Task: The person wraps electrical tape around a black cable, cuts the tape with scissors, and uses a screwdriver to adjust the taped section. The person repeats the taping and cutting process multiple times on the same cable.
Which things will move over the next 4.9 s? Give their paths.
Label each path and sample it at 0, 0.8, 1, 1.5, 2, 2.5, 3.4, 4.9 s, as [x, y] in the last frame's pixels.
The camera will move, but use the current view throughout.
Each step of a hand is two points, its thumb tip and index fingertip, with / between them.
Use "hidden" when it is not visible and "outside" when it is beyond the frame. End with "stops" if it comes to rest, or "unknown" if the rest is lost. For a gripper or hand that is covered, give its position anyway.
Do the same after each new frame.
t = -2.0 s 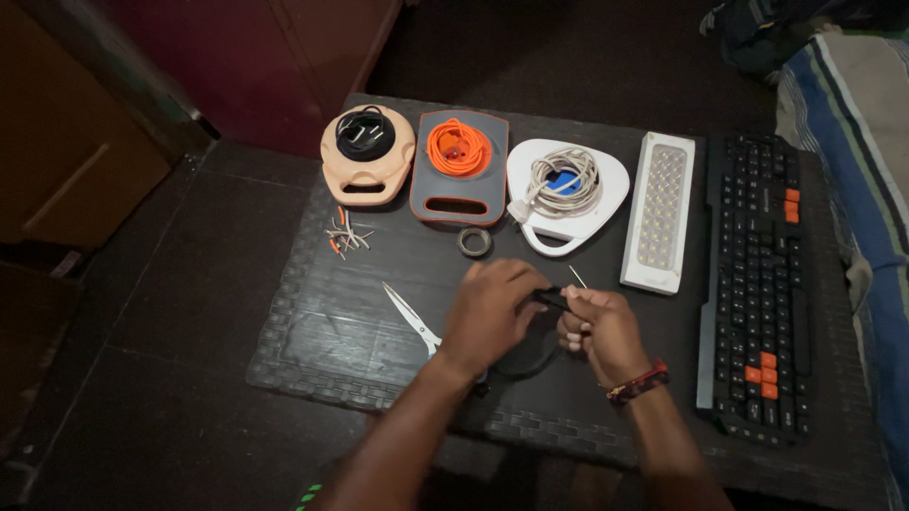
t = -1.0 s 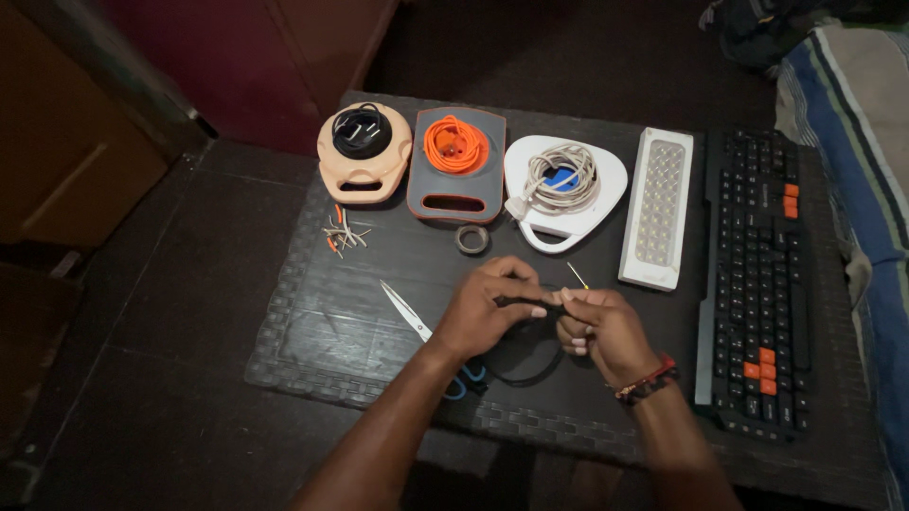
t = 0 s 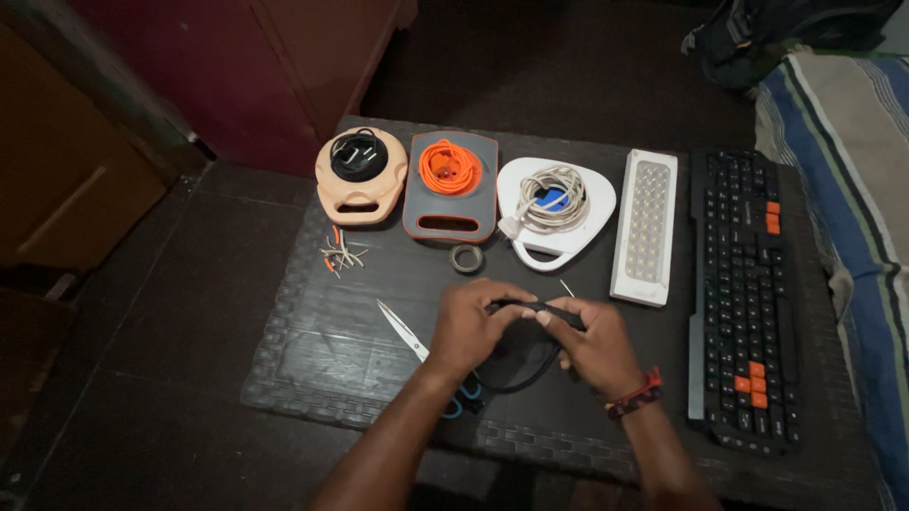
black neckband cable: [537, 334] [536, 350] [537, 349] [530, 350] [527, 349] [531, 347] [527, 343] [529, 338]
left hand: [527, 311]/[528, 295] [527, 317]/[536, 310] [531, 319]/[536, 309] [529, 316]/[524, 313] [530, 315]/[524, 307] stops
right hand: [540, 317]/[534, 319] [538, 326]/[532, 325] [540, 320]/[534, 327] [538, 328]/[530, 316] [538, 316]/[534, 305] [544, 310]/[538, 311] [540, 313]/[537, 305] [535, 321]/[533, 299]

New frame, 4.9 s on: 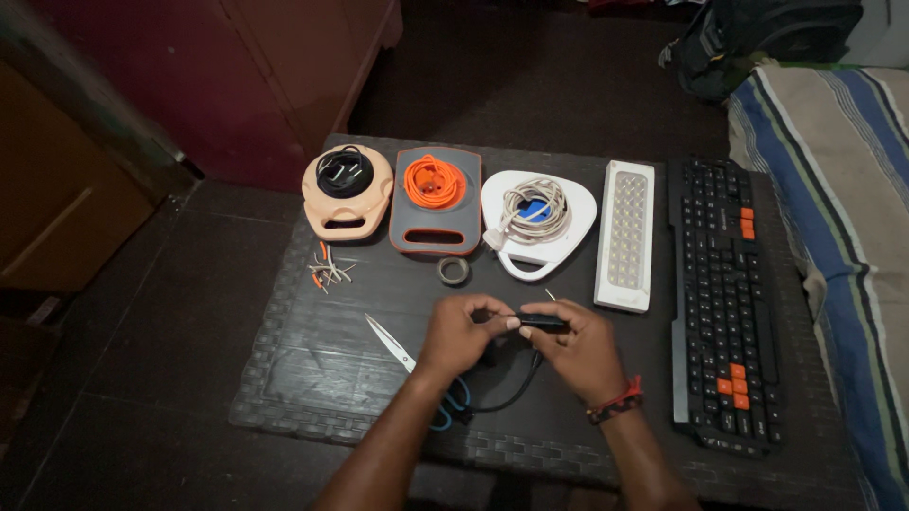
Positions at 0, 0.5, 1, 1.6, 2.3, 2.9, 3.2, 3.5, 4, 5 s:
right hand: [524, 332]/[522, 310] [531, 323]/[528, 318] [530, 321]/[524, 307] [524, 327]/[524, 311] [529, 321]/[527, 301] [530, 318]/[530, 303] [524, 324]/[523, 314] [526, 328]/[527, 314] [524, 324]/[522, 316] [540, 319]/[538, 295]

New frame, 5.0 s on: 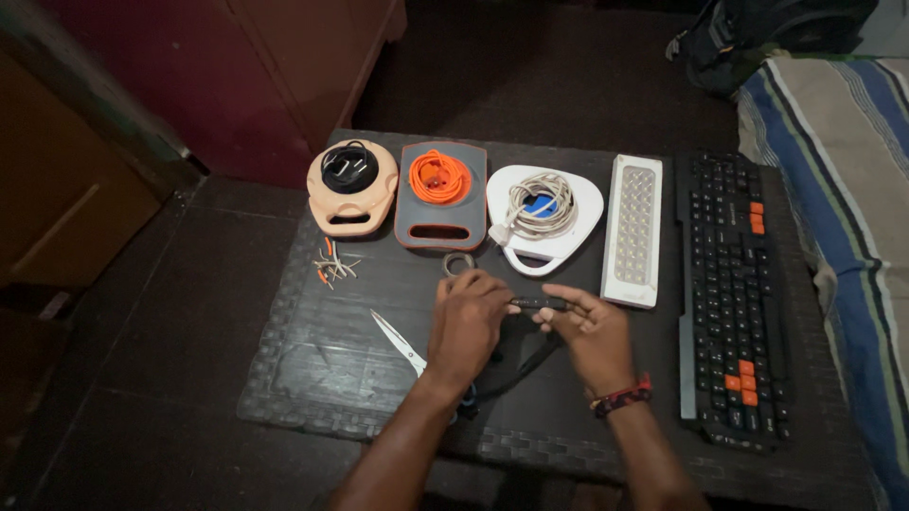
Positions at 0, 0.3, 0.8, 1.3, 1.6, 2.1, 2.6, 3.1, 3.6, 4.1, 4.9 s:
black neckband cable: [528, 334] [527, 332] [490, 330] [475, 325] [473, 326] [471, 336] stops
black electrical tape roll: [459, 264] [459, 264] [459, 264] [459, 264] [459, 264] [463, 280] [507, 366] [560, 371] [571, 351] [559, 355] [553, 361]
left hand: [512, 307]/[513, 299] [517, 316]/[516, 292] [442, 277]/[434, 251] [421, 313]/[414, 302] [415, 307]/[416, 293] [453, 305]/[445, 247] [486, 378]/[492, 341] [551, 399]/[548, 367] [550, 364]/[549, 337] [539, 363]/[539, 351] [538, 369]/[533, 357]
right hand: [547, 315]/[546, 291] [556, 307]/[549, 287] [543, 304]/[555, 282] [531, 286]/[530, 282] [523, 288]/[518, 275] [482, 296]/[481, 282] [507, 387]/[506, 373] [555, 384]/[562, 365] [560, 374]/[563, 354] [548, 380]/[545, 361] [547, 381]/[543, 360]

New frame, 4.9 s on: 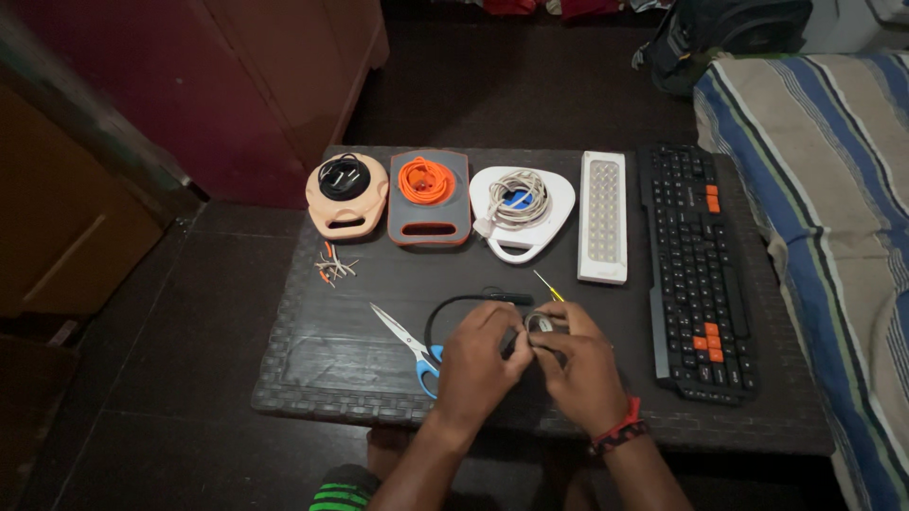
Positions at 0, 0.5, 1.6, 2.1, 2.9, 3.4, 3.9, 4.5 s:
black electrical tape roll: [537, 326] [541, 325] [531, 320] [532, 320] [521, 321] [526, 321] [518, 326] [419, 299]
left hand: [523, 333]/[517, 321] [502, 314]/[498, 299] [501, 317]/[505, 313] [519, 328]/[515, 309] [494, 313]/[492, 311] [513, 326]/[513, 318] [492, 317]/[490, 317] [384, 299]/[388, 293]
right hand: [534, 348]/[528, 330] [533, 343]/[535, 330] [524, 341]/[524, 323] [526, 340]/[522, 326] [528, 339]/[521, 320] [532, 341]/[524, 325] [532, 336]/[518, 332] [463, 329]/[461, 305]

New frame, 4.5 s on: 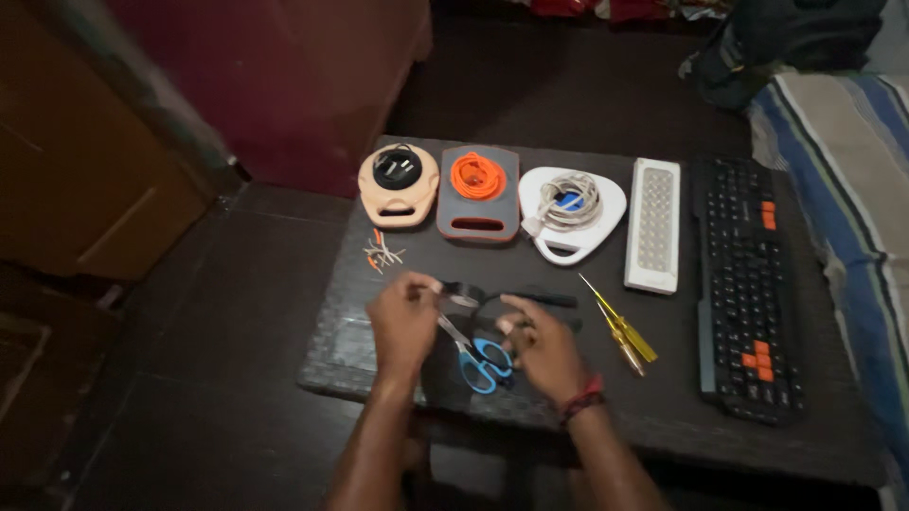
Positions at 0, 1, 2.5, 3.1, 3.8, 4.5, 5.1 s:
black electrical tape roll: [464, 295] [422, 288] [400, 275] [433, 283] [559, 353] [562, 344] [508, 307]
blue-handled scissors: [466, 348] [449, 331] [424, 308] [478, 320] [610, 321] [595, 288] [593, 299]
left hand: [430, 293]/[433, 287] [397, 293]/[409, 291] [379, 269]/[391, 260] [410, 271]/[424, 242] [543, 328]/[537, 319] [526, 305]/[526, 307] [484, 276]/[485, 277]
right hand: [504, 328]/[502, 305] [442, 357]/[459, 330] [461, 327]/[471, 293] [481, 347]/[499, 350] [561, 321]/[576, 320] [561, 313]/[571, 304] [578, 310]/[562, 318]

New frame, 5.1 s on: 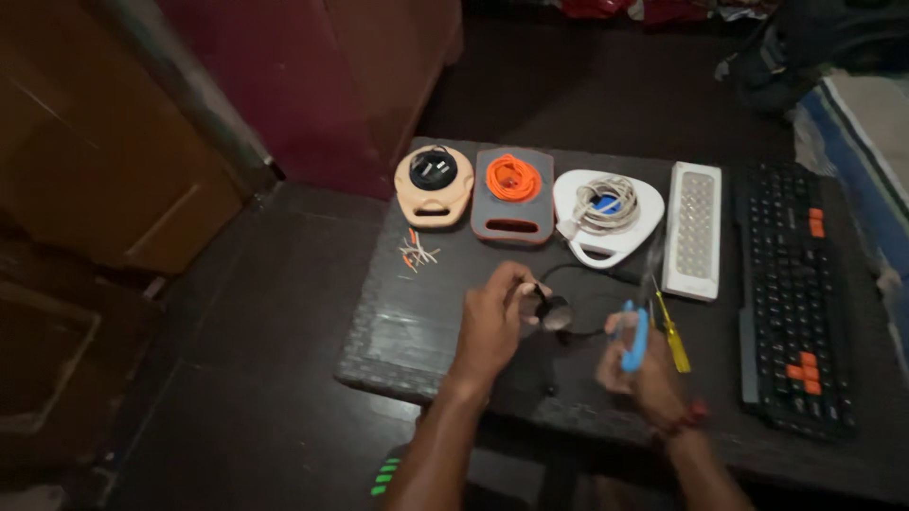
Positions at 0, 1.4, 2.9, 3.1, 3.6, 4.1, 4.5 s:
black neckband cable: [585, 295] [585, 295] [585, 295] [585, 295] [585, 295] [585, 295] [568, 285]
black electrical tape roll: [554, 314] [537, 335] stops
blue-handled scissors: [642, 309] [572, 349] [533, 319] [528, 310] [568, 294] stops
short strip of black tape: hidden hidden [498, 312] [491, 306] [545, 309] [664, 319] [680, 324]
left hand: [531, 281]/[532, 283] [524, 298]/[528, 289] [486, 305]/[486, 319] [484, 299]/[477, 303] [542, 306]/[542, 306] [563, 293]/[569, 279] [634, 293]/[635, 286]
right hand: [624, 319]/[605, 327] [635, 327]/[620, 411] [505, 341]/[517, 350] [502, 355]/[516, 340] [552, 318]/[551, 302] [673, 323]/[667, 320] [691, 330]/[684, 324]

